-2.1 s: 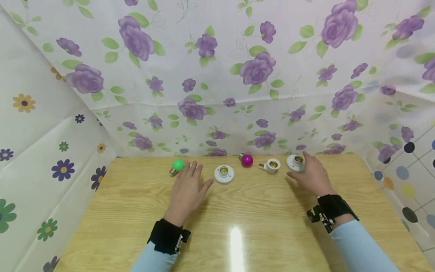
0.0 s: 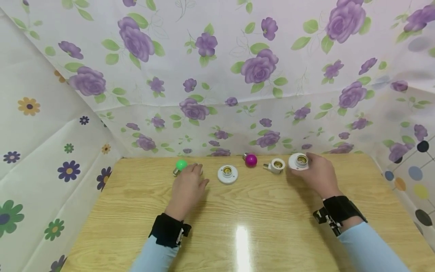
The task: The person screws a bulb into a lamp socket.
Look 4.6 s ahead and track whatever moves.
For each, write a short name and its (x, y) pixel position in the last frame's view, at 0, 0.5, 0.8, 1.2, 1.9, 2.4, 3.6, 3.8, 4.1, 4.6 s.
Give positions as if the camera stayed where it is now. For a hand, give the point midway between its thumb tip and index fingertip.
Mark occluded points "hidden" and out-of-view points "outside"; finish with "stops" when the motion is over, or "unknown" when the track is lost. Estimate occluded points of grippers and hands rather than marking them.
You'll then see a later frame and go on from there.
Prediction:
white round lamp socket: (298, 162) (285, 166) (277, 171) (267, 182) (260, 185) (258, 186) stops
white light bulb: (198, 170) (199, 171) (200, 170) (200, 170) (202, 173) (202, 173) (235, 165) (243, 169) (248, 171) (250, 175)
left hand: (203, 172) (198, 169) (198, 168) (198, 170) (197, 173) (199, 171) (236, 164) (244, 167) (249, 170) (251, 173)
right hand: (294, 161) (279, 165) (271, 172) (260, 180) (254, 184) (252, 185) (247, 184) (245, 183) stops

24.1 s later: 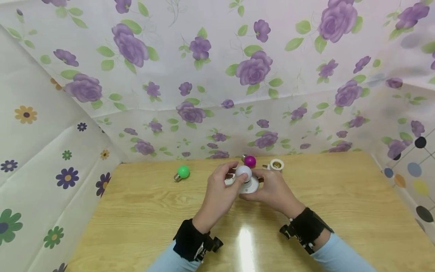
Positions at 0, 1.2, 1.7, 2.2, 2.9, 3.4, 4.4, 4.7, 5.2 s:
left hand: (241, 168) (245, 172) (242, 169) (243, 170) (243, 171) (245, 172) (236, 173) (236, 179) (242, 187)

